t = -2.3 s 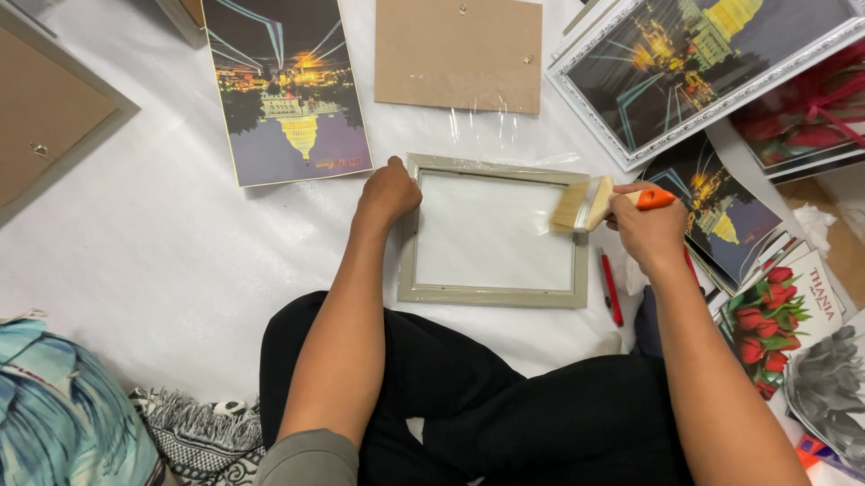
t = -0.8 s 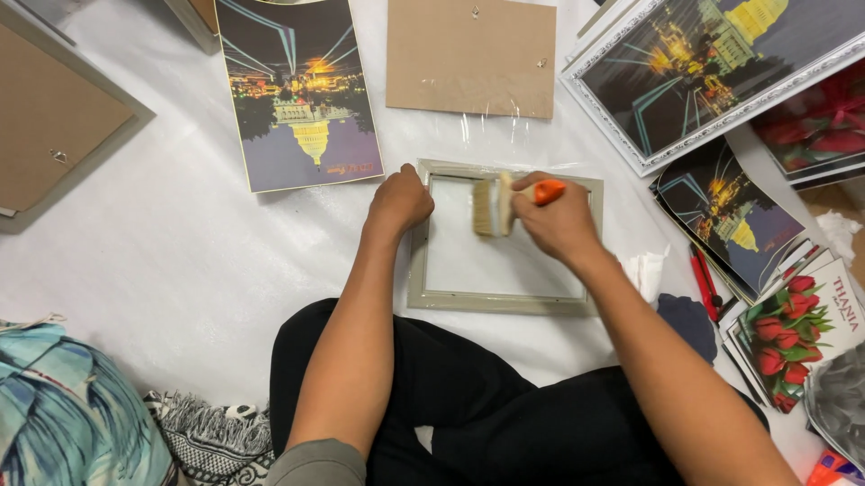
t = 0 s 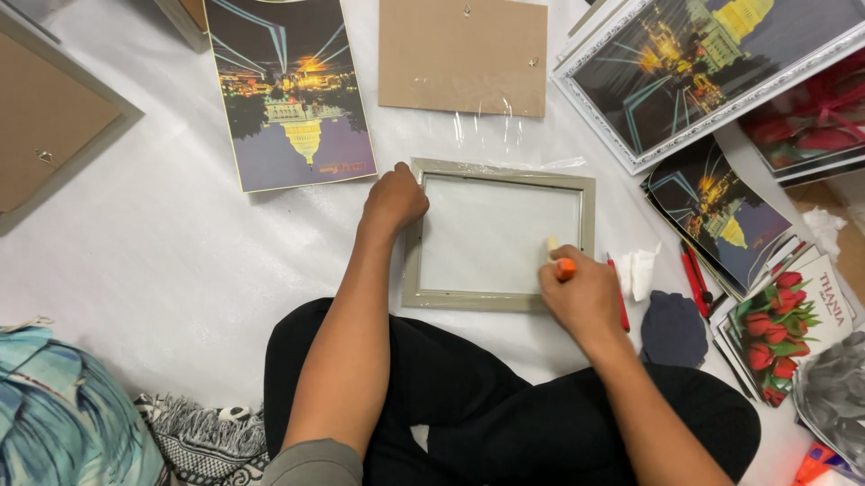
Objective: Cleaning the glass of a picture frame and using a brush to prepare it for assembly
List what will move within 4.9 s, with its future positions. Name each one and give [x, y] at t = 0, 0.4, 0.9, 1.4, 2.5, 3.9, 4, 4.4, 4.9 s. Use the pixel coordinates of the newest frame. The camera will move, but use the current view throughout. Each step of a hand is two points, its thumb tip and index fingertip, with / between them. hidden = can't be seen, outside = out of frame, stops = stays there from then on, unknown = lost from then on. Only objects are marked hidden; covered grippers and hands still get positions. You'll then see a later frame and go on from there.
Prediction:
paintbrush with orange-tipped wooden handle: [560, 259] [446, 231] [562, 204] [592, 269] [567, 204] [567, 293] [579, 309] [451, 239] [433, 162]
left hand: [415, 188]/[403, 183] [415, 189]/[404, 184] [415, 188]/[404, 182] [416, 188]/[403, 183] [418, 187]/[406, 182] [555, 290]/[566, 273] [563, 313]/[580, 289] [470, 247]/[451, 259] [447, 181]/[429, 181]
right hand: [549, 272]/[548, 261] [437, 245]/[434, 237] [573, 206]/[566, 192] [586, 284]/[584, 274] [576, 204]/[571, 190] [790, 129]/[735, 143] [782, 128]/[731, 144] [679, 153]/[659, 157] [659, 153]/[639, 155]

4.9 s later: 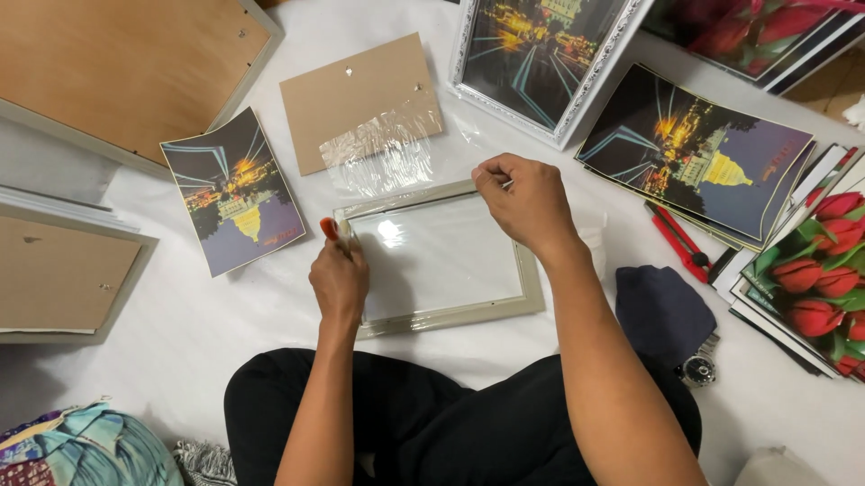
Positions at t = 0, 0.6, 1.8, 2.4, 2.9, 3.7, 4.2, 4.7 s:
paintbrush with orange-tipped wooden handle: [341, 236] [499, 227] [349, 260] [480, 218] [486, 276] [363, 252] [438, 215] [470, 223]
left hand: [352, 248]/[348, 250] [498, 235]/[497, 206] [361, 263]/[355, 263] [484, 233]/[470, 205] [500, 279]/[485, 244] [374, 263]/[361, 237] [441, 226]/[434, 197] [482, 239]/[475, 205]
right hand: [481, 175]/[480, 178] [512, 146]/[503, 151] [502, 159]/[493, 165] [503, 148]/[494, 156] [507, 152]/[498, 160] [475, 201]/[488, 185] [486, 163]/[487, 153] [510, 151]/[503, 153]

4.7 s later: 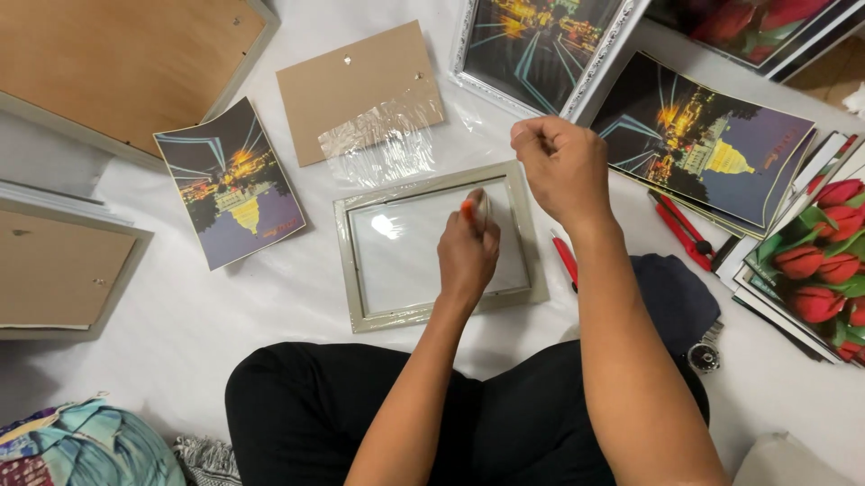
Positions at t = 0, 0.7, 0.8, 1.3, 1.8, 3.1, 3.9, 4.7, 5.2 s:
paintbrush with orange-tipped wooden handle: [476, 212] [349, 282] [359, 255] [420, 202] [481, 199] [429, 206] [459, 271] [348, 213] [501, 187]
left hand: [487, 228]/[480, 194] [362, 283]/[346, 260] [367, 269]/[356, 244] [429, 217]/[411, 189] [502, 212]/[484, 183] [435, 218]/[421, 187] [475, 279]/[461, 251] [360, 225]/[351, 213] [505, 210]/[489, 174]
right hand: [516, 136]/[509, 139] [459, 197]/[478, 179] [457, 195]/[476, 178] [481, 158]/[492, 146] [530, 125]/[524, 130] [507, 136]/[500, 139] [518, 137]/[510, 145] [503, 152]/[497, 156] [522, 126]/[510, 128]

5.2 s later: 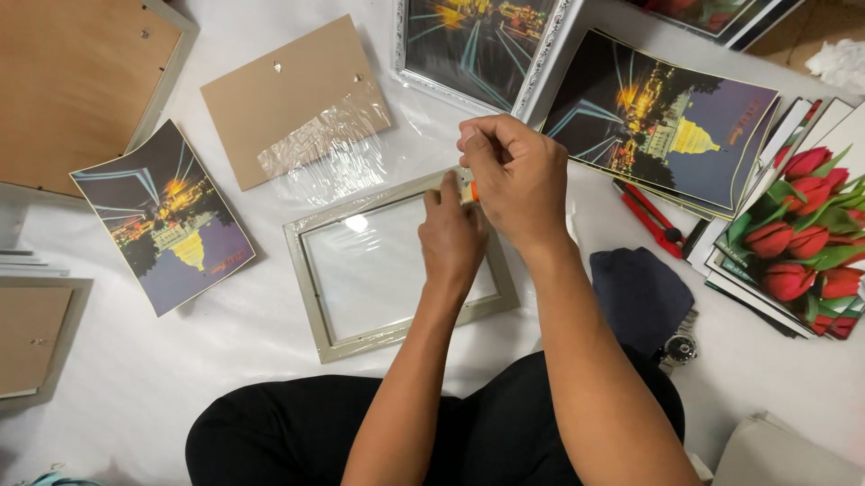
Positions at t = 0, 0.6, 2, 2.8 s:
paintbrush with orange-tipped wooden handle: [462, 190] [298, 275] [204, 343] [235, 340]
left hand: [469, 214]/[449, 178] [311, 272]/[291, 257] [220, 340]/[192, 332] [241, 328]/[189, 328]
right hand: [471, 134]/[458, 137] [484, 133]/[471, 139] [440, 187]/[441, 178] [422, 242]/[434, 213]

